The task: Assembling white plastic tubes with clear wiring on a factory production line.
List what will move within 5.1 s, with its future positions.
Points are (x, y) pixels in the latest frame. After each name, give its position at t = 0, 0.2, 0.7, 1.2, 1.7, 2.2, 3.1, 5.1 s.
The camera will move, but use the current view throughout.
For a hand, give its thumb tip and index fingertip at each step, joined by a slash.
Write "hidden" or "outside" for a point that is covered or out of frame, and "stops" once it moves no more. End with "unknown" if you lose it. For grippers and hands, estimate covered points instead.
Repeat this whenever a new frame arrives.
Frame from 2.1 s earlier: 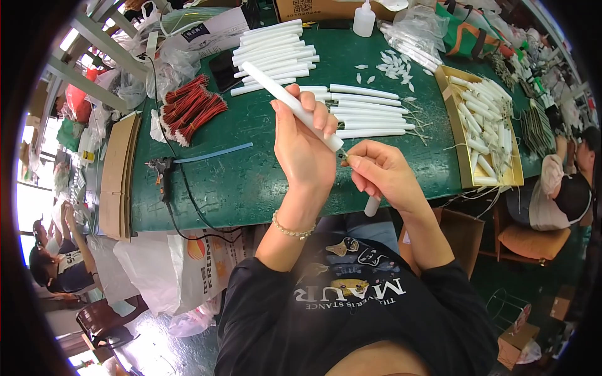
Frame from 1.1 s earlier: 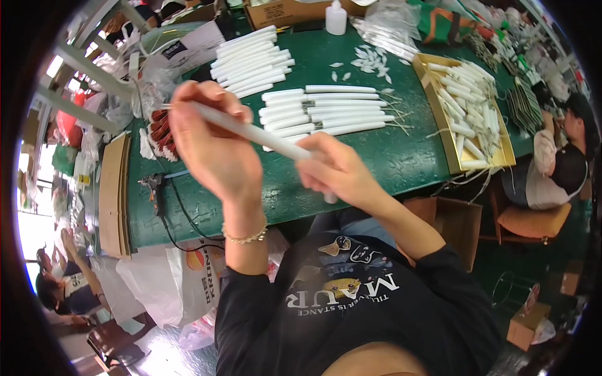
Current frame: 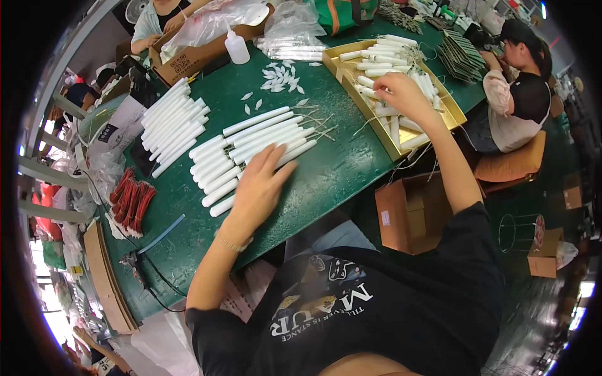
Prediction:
short white tube with clear wires: (224, 206) (209, 213) (207, 214) stops
short white tube with clear wires: hidden hidden (385, 86) (314, 187) (247, 195) (286, 203) (322, 188) (264, 174)
left hand: (282, 175)/(294, 160) (248, 191)/(264, 176) (248, 187)/(265, 172) (244, 113)/(275, 106) (215, 129)/(242, 131) (149, 139)/(168, 128) (149, 187)/(181, 179) (268, 182)/(264, 158)
right hand: (380, 90)/(379, 87) (366, 85)/(367, 85) (389, 39)/(383, 41) (296, 114)/(289, 118) (263, 171)/(256, 158) (265, 165)/(247, 165) (287, 156)/(282, 161) (282, 154)/(272, 150)

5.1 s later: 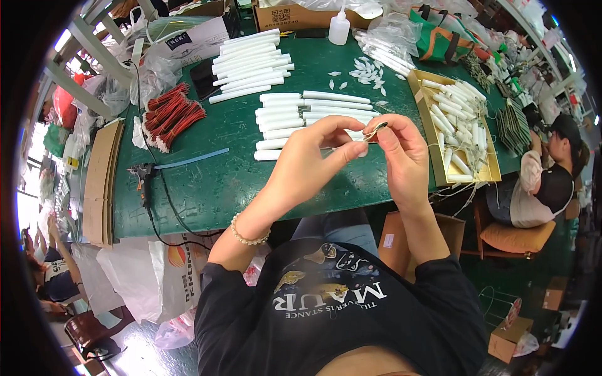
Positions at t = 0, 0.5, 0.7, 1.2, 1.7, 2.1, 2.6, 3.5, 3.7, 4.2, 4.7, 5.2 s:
short white tube with clear wires: (357, 141) (358, 166) (350, 169) (361, 180) (417, 187) (423, 186) (387, 167) (382, 160) (382, 154) (405, 171) (401, 188) (397, 190)
long white tapered tube: (240, 93) (240, 93) (240, 93) (240, 93) (240, 93) (240, 93) (240, 93) (240, 93) (240, 93) (243, 72) (252, 132) (255, 133)
left hand: (361, 148)/(360, 128) (359, 142)/(362, 144) (353, 138)/(355, 140) (358, 145)/(359, 145) (315, 145)/(315, 144) (293, 149)/(294, 147) (282, 133)/(280, 139) (272, 119)/(265, 138) (256, 95)/(255, 95) (234, 90)/(230, 83) (240, 126)/(247, 127) (243, 127)/(251, 130)
right hand: (383, 132)/(375, 124) (380, 138)/(372, 128) (379, 141)/(368, 126) (380, 140)/(363, 138) (395, 156)/(394, 154) (399, 159)/(398, 159) (389, 165)/(387, 166) (382, 155)/(388, 174) (379, 147)/(384, 167) (397, 133)/(394, 154) (411, 152)/(409, 177) (405, 156)/(400, 180)

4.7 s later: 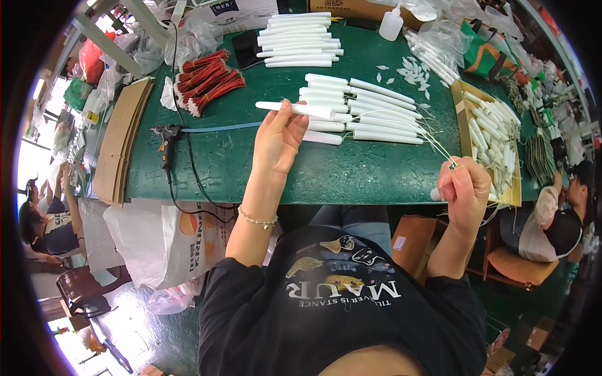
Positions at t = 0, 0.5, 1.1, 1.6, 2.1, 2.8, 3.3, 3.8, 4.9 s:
short white tube with clear wires: (437, 194) (434, 194) (394, 189) (375, 203) (370, 193) (343, 189) (330, 139) stops
long white tapered tube: (295, 109) (299, 111) (327, 100) (315, 87) (323, 95) (305, 108) (370, 158) (394, 150) (384, 135)
left hand: (284, 101)/(290, 103) (286, 102)/(294, 107) (311, 93)/(314, 78) (287, 76)/(311, 62) (290, 81)/(319, 68) (258, 47)/(284, 31) (442, 130)/(442, 131) (378, 166)/(392, 147) (317, 177)/(330, 157)
right hand: (457, 160)/(449, 184) (450, 163)/(441, 185) (386, 142)/(383, 168) (367, 150)/(372, 179) (367, 144)/(358, 161) (337, 152)/(324, 152) (396, 175)/(396, 157) (411, 165)/(415, 153) (499, 154)/(505, 164)

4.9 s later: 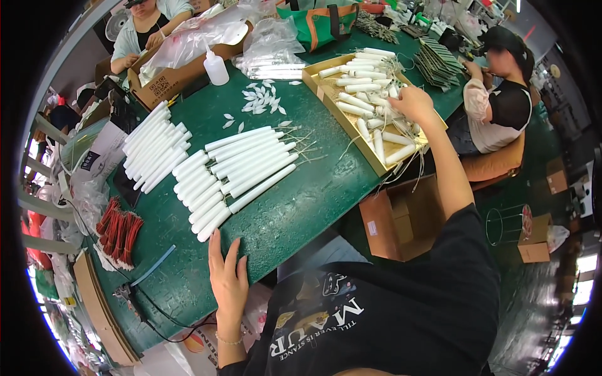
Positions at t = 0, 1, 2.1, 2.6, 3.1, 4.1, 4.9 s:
short white tube with clear wires: (394, 94) (363, 214) (297, 240) (303, 260) (301, 246) (345, 245) (349, 204)
long white tapered tube: hidden hidden hidden hidden hidden (161, 167) (179, 215)
left hand: (239, 260)/(234, 240) (257, 222)/(295, 217) (278, 233)/(289, 222) (264, 227)/(272, 220) (189, 233)/(206, 226) (168, 173)/(164, 168) (175, 227)/(167, 218)
right hand: (392, 99)/(405, 102) (355, 237)/(349, 198) (286, 224)/(277, 223) (290, 242)/(280, 237) (307, 242)/(298, 236) (313, 216)/(313, 220) (334, 180)/(325, 175)

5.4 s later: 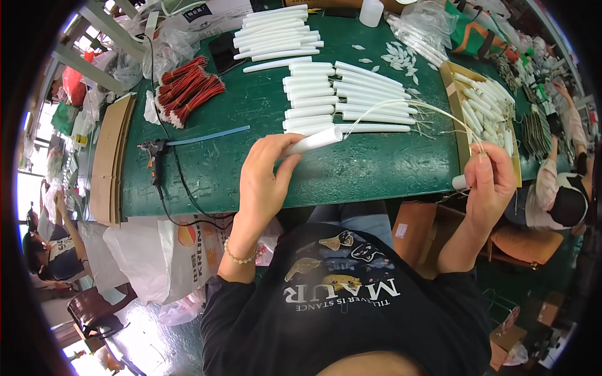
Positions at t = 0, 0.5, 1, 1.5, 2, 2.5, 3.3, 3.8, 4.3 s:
short white tube with clear wires: (461, 181) (464, 183) (401, 165) (404, 167) (401, 169) (401, 171) (401, 175) (402, 178) hidden
long white tapered tube: (307, 144) (315, 148) (348, 170) (345, 170) (351, 168) (348, 172) (350, 176) (344, 180) (343, 179)
left hand: (296, 156)/(297, 139) (303, 163)/(308, 144) (343, 179)/(342, 162) (346, 174)/(348, 161) (354, 179)/(351, 164) (358, 181)/(355, 167) (367, 182)/(363, 170) (376, 187)/(373, 172) (377, 187)/(373, 171)
right hand: (478, 154)/(471, 143) (471, 159)/(465, 150) (409, 169)/(406, 161) (412, 172)/(409, 163) stops

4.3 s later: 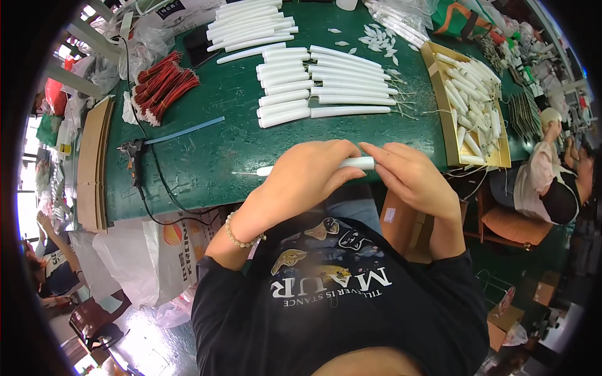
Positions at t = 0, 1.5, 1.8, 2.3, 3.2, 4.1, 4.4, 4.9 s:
short white tube with clear wires: (284, 118) (284, 118) (288, 117) (291, 119) (296, 123) stops
long white tapered tube: (320, 166) (346, 119) (367, 120) stops
short white tube with clear wires: (472, 160) (472, 160) (472, 160) (472, 160) (481, 148) (414, 178) (411, 167) (399, 172)
left hand: (356, 172)/(352, 156) (407, 130)/(408, 123) (343, 150)/(357, 129) (284, 133)/(291, 125) unknown
right hand: (380, 171)/(368, 148) (418, 153)/(424, 137) (398, 136)/(403, 121) (424, 119)/(427, 114) (480, 152)/(481, 151) (395, 174)/(393, 144) (383, 164)/(388, 146) (378, 159)/(374, 151)

